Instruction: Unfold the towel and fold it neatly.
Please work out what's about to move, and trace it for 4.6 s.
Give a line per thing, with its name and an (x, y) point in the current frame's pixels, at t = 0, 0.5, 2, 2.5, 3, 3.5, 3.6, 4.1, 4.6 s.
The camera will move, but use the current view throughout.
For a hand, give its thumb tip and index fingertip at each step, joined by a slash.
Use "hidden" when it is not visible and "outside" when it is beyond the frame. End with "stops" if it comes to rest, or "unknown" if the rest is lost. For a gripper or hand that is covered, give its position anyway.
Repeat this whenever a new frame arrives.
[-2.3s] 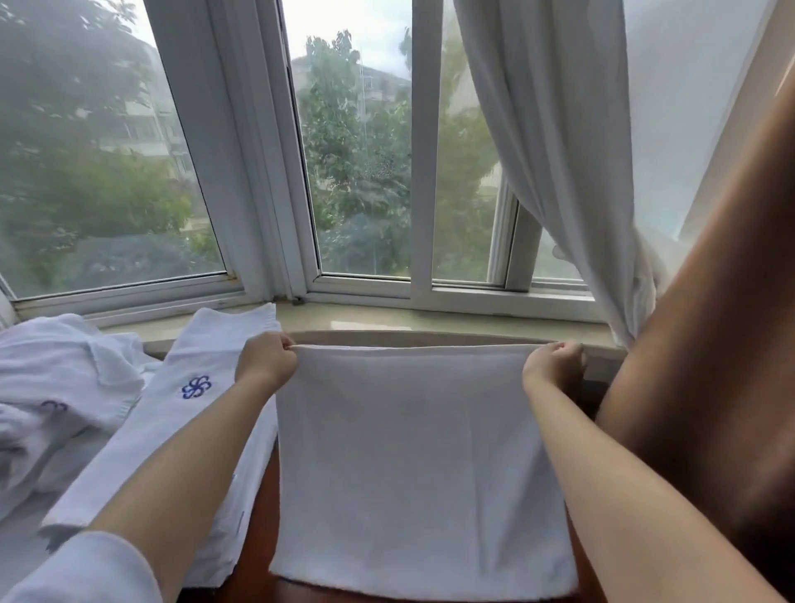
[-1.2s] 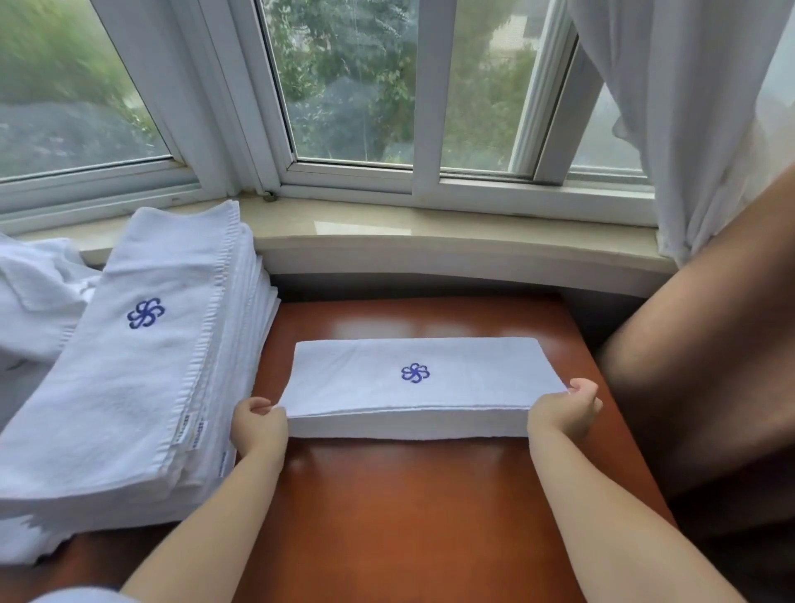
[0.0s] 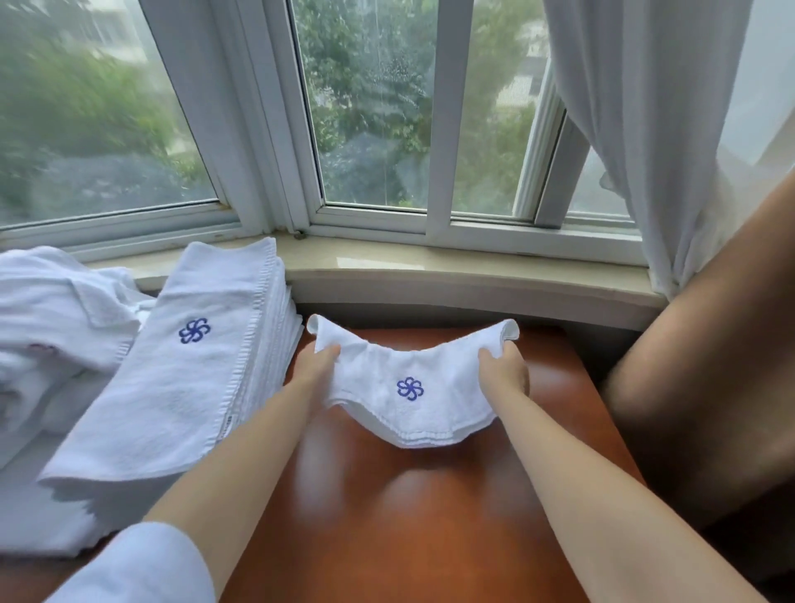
white towel with blue flower: (410, 392) (236, 320) (42, 420) (19, 408) (70, 392) (118, 382) (124, 384) (129, 385) (90, 405)
heap of crumpled white towels: (56, 336) (56, 336) (56, 336) (56, 336) (56, 336) (56, 336) (56, 336) (56, 336) outside
left hand: (337, 349)/(334, 345) (105, 285)/(106, 270) outside outside/(20, 295) (78, 271)/(82, 257) (113, 280)/(107, 270) (118, 282)/(111, 272) (127, 268)/(120, 272) (48, 310)/(52, 287)
right hand: (488, 349)/(493, 347) (319, 247)/(326, 240) (83, 295)/(64, 295) (59, 269)/(43, 263) (115, 271)/(126, 259) (164, 279)/(165, 280) (165, 284)/(168, 287) (163, 298)/(170, 292) (80, 316)/(116, 311)

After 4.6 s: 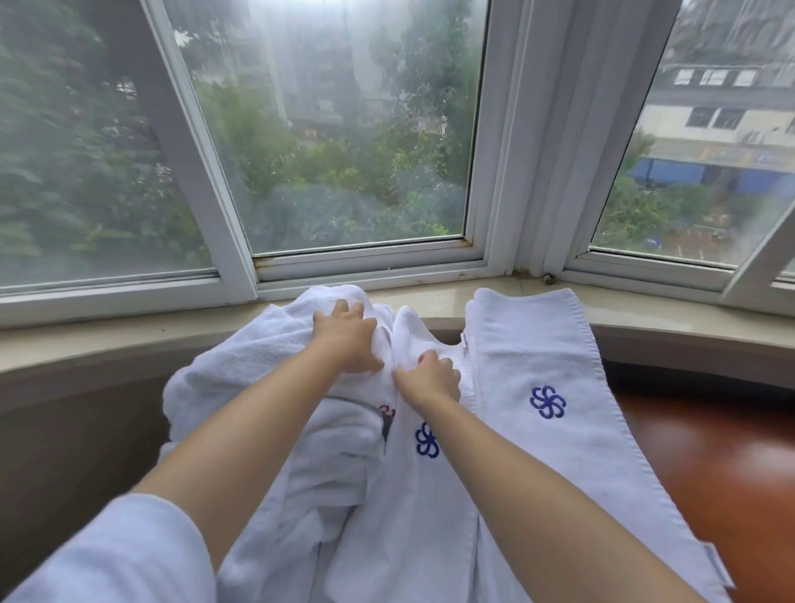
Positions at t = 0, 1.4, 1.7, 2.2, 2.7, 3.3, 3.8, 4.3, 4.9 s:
white towel with blue flower: (416, 470) (432, 472) (431, 465) (436, 461) (438, 464) (443, 463) (449, 446) (434, 461) (418, 450)
heap of crumpled white towels: (280, 416) (280, 397) (277, 401) (281, 394) (279, 393) (271, 395) (293, 387) (329, 392) (318, 389)
left hand: (382, 360)/(370, 331) (428, 394)/(421, 381) (419, 397)/(414, 384) (396, 328)/(382, 311) (412, 377)/(420, 372) (424, 378)/(425, 377) (374, 318)/(387, 320) (392, 243)/(386, 237) (312, 299)/(314, 275)
right hand: (403, 367)/(421, 361) (462, 373)/(467, 381) (452, 376)/(459, 381) (461, 377)/(465, 374) (474, 379)/(469, 374) (493, 379)/(488, 373) (512, 365)/(503, 351) (488, 370)/(477, 369) (459, 364)/(461, 349)

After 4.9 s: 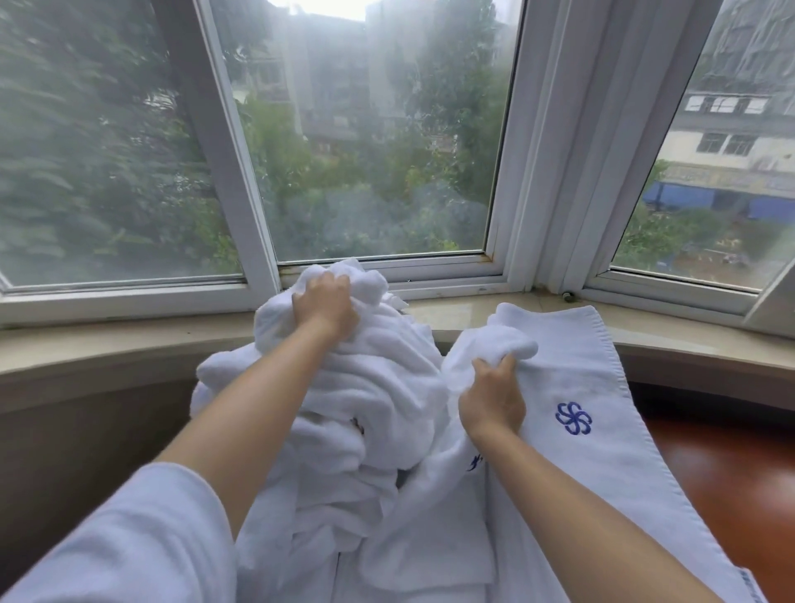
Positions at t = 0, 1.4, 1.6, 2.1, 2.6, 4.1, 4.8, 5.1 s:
white towel with blue flower: (441, 460) (468, 456) (465, 459) (446, 464) (448, 474) (578, 431) (583, 443) (583, 443)
heap of crumpled white towels: (335, 398) (311, 375) (337, 394) (336, 397) (307, 386) (323, 421) (307, 398) (306, 387)
left hand: (341, 306)/(343, 284) (421, 311)/(417, 306) (426, 266)/(432, 258) (320, 323)/(324, 317) (427, 344)/(427, 342) (514, 465)/(532, 442) (406, 363)/(417, 317) (410, 356)/(396, 318)
right hand: (484, 376)/(485, 362) (521, 386)/(519, 349) (520, 388)/(517, 350) (482, 384)/(482, 350) (486, 378)/(490, 337) (665, 478)/(696, 490) (438, 413)/(446, 402) (444, 375)/(446, 401)

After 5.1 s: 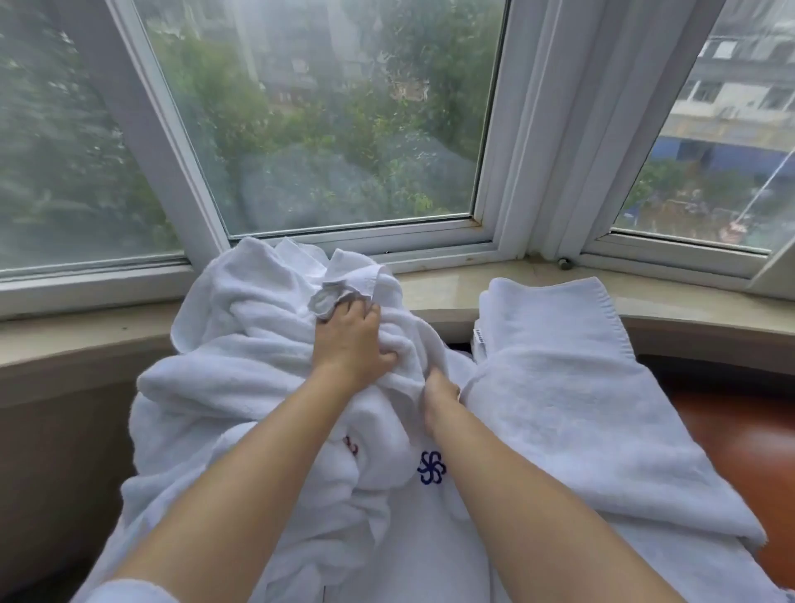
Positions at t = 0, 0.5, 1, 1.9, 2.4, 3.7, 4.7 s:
white towel with blue flower: (590, 441) (590, 441) (590, 441) (590, 441) (590, 441) (502, 202) (410, 443)
heap of crumpled white towels: (273, 392) (275, 399) (270, 442) (270, 425) (277, 423) (266, 421) (242, 430)
left hand: (395, 346)/(376, 301) (385, 336)/(367, 323) (367, 405)/(322, 304) (334, 315)/(314, 327) (338, 320)/(318, 333) (342, 335)/(324, 326) (327, 328)/(308, 333)
right hand: (433, 361)/(436, 388) (417, 347)/(414, 337) (386, 335)/(368, 336) (340, 359)/(367, 316) (452, 409)/(452, 377) (591, 141)/(592, 140) (452, 337)/(451, 352)

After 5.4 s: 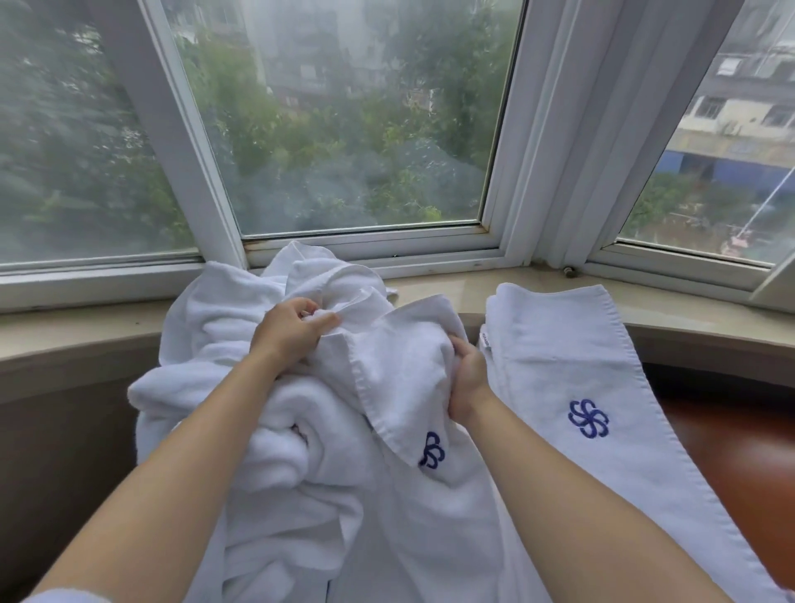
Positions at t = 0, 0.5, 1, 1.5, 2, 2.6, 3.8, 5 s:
white towel with blue flower: (422, 435) (424, 452) (428, 494) (466, 486) (510, 566) outside (446, 435) (445, 481)
heap of crumpled white towels: (273, 410) (291, 406) (290, 392) (262, 381) stops
left hand: (337, 315)/(326, 319) (287, 248)/(276, 243) (354, 321)/(355, 277) (456, 390)/(452, 351) (442, 393)/(465, 381) (392, 433)/(410, 421) (439, 293)/(439, 299) (401, 473)/(431, 469)
right hand: (439, 339)/(422, 343) (424, 341)/(417, 353) (410, 386)/(402, 404) (530, 351)/(474, 345) (599, 348)/(546, 332) (527, 401)/(508, 401) (504, 317)/(492, 304) (455, 555)/(450, 520)

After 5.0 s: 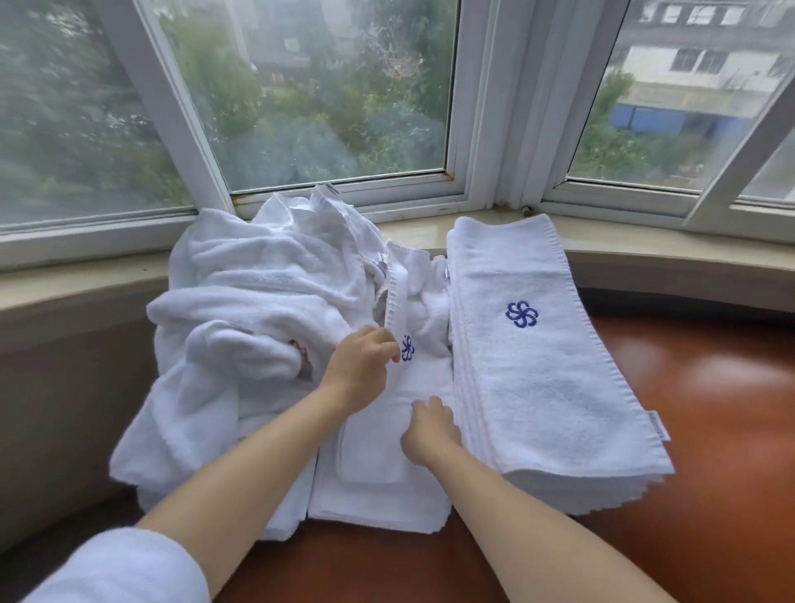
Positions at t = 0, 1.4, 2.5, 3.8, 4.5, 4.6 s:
white towel with blue flower: (404, 367) (404, 394) (401, 393) (403, 386) (397, 406) (400, 408)
heap of crumpled white towels: (255, 323) (255, 323) (276, 336) (272, 318) (264, 326) (270, 323)
left hand: (368, 362)/(393, 359) (311, 402)/(324, 399) (345, 255)/(363, 260) (365, 240)/(368, 231) (395, 282)/(400, 264) (411, 287)/(414, 277)
right hand: (417, 429)/(415, 408) (394, 386)/(392, 379) (419, 305)/(435, 278) (405, 300)/(436, 276) (420, 338)/(410, 330) (423, 349)/(410, 340)

